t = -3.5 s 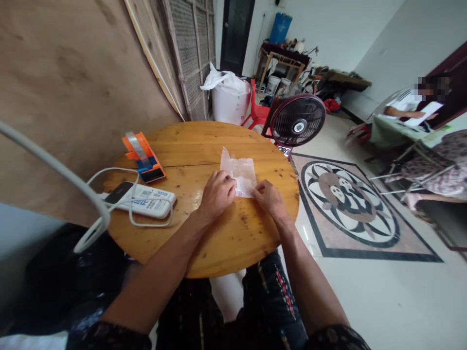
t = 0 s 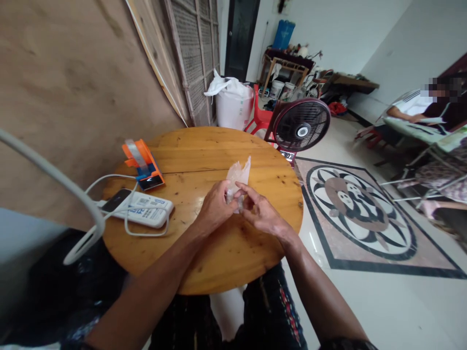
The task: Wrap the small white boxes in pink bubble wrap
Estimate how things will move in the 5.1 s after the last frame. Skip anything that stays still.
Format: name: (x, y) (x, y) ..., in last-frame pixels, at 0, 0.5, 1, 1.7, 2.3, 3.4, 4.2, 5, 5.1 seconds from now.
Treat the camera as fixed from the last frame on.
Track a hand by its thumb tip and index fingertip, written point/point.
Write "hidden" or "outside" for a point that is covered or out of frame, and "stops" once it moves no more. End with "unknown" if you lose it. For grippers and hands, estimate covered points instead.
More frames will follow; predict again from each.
left hand: (233, 200)/(236, 189) (233, 200)/(236, 192) (233, 199)/(238, 191) (233, 198)/(237, 184) (238, 201)/(244, 191) (242, 200)/(246, 192) stops
right hand: (242, 211)/(235, 185) (252, 180)/(243, 168) (251, 174)/(240, 168) (237, 183)/(236, 186) (241, 181)/(231, 171) (239, 178)/(244, 172) (241, 180)/(243, 180) (240, 171)/(241, 171) (240, 171)/(240, 171)

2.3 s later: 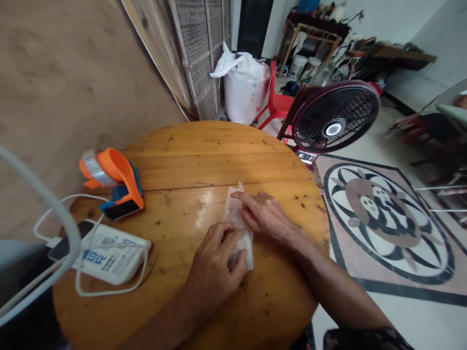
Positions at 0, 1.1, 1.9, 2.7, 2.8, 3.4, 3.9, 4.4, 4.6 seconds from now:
pink bubble wrap sheet: (239, 224) (239, 222) (240, 222) (242, 221) (242, 220) (239, 224) (237, 234) (238, 253) (239, 257)
left hand: (237, 249)/(246, 234) (243, 250)/(250, 238) (243, 251)/(250, 240) (243, 251)/(249, 240) (243, 251)/(249, 241) (241, 249)/(246, 237) (236, 244)/(230, 234) (238, 247)/(234, 237) (239, 248)/(235, 245)
right hand: (245, 210)/(232, 195) (242, 202)/(251, 190) (246, 204)/(248, 204) (242, 203)/(244, 198) (243, 203)/(244, 198) (238, 206)/(241, 209) (244, 231)/(246, 236) (246, 263)/(236, 258) (245, 269)/(235, 260)

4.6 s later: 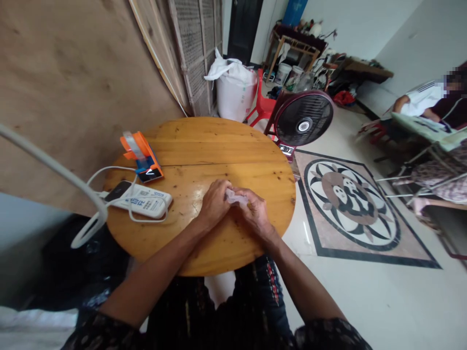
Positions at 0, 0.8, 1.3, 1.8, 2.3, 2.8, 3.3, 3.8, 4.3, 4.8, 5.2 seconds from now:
pink bubble wrap sheet: (235, 197) (232, 206) (234, 204) (233, 184) (231, 178) (233, 180) (234, 182) (236, 182) (237, 182) (234, 181) (233, 180)
left hand: (235, 195)/(232, 193) (229, 210)/(232, 194) (231, 205)/(234, 192) (233, 184)/(233, 185) (231, 178)/(231, 175) (238, 179)/(239, 172) (238, 183)/(239, 175) (241, 183)/(240, 177) (242, 183)/(242, 177) (235, 175)/(236, 176) (233, 170)/(236, 172)
right hand: (239, 200)/(233, 197) (242, 213)/(229, 205) (241, 211)/(231, 199) (234, 193)/(230, 178) (234, 183)/(232, 168) (238, 178)/(237, 161) (241, 172)/(239, 169) (246, 167)/(243, 169) (245, 168)/(241, 169) (241, 174)/(236, 174) (240, 177)/(232, 174)

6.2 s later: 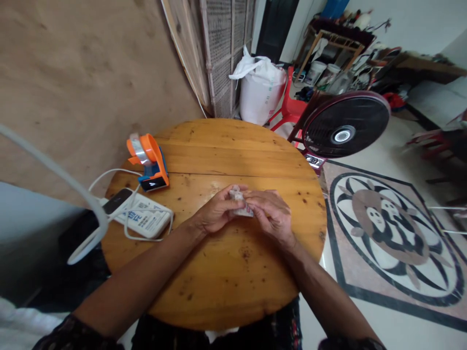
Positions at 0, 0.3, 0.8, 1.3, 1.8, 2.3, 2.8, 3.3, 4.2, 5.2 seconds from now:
left hand: (246, 205)/(246, 189) (239, 202)/(244, 188) (235, 196)/(239, 180) (237, 202)/(243, 182) (237, 192)/(239, 189) (228, 193)/(232, 187) (232, 207)/(236, 183) (231, 207)/(236, 185) (230, 211)/(237, 184) unknown
right hand: (253, 205)/(242, 204) (249, 208)/(238, 205) (249, 219)/(259, 187) (240, 215)/(246, 185) (240, 210)/(244, 186) (240, 213)/(245, 183) (243, 211)/(244, 185) (241, 213)/(243, 184) (243, 215)/(243, 184) (243, 217)/(243, 187)

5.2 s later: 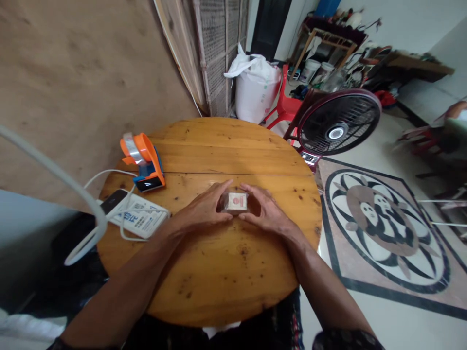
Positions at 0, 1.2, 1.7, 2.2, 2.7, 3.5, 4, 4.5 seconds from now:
right hand: (240, 215)/(240, 185) (247, 201)/(246, 202) (241, 206)/(241, 200) (245, 200)/(243, 203) (250, 200)/(250, 193) (245, 200)/(242, 203) (243, 205)/(238, 207) (251, 200)/(251, 196)

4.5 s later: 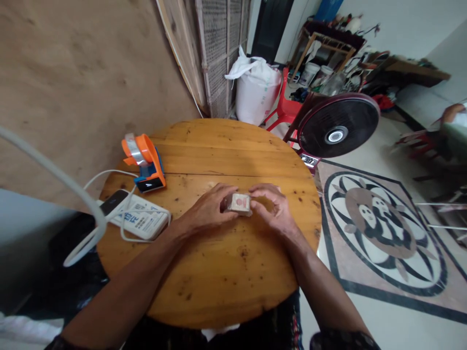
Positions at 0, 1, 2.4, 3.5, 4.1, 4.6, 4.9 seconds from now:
pink bubble wrap sheet: (239, 203) (238, 205) (244, 205) (237, 208) (238, 196) (241, 194) (243, 188)
small white box with red print: (240, 202) (239, 205) (239, 222) (236, 222) (236, 217) (236, 218) (242, 206)
left hand: (236, 213)/(239, 190) (238, 212)/(233, 186) (244, 215)/(244, 182) (238, 193)/(239, 194) (224, 179)/(223, 175) (232, 201)/(224, 202) (215, 188)/(213, 194)
right hand: (252, 202)/(251, 198) (247, 201)/(244, 204) (261, 169)/(262, 174) (243, 186)/(244, 194) (254, 174)/(256, 183) (255, 174)/(258, 182) (267, 174)/(269, 184)

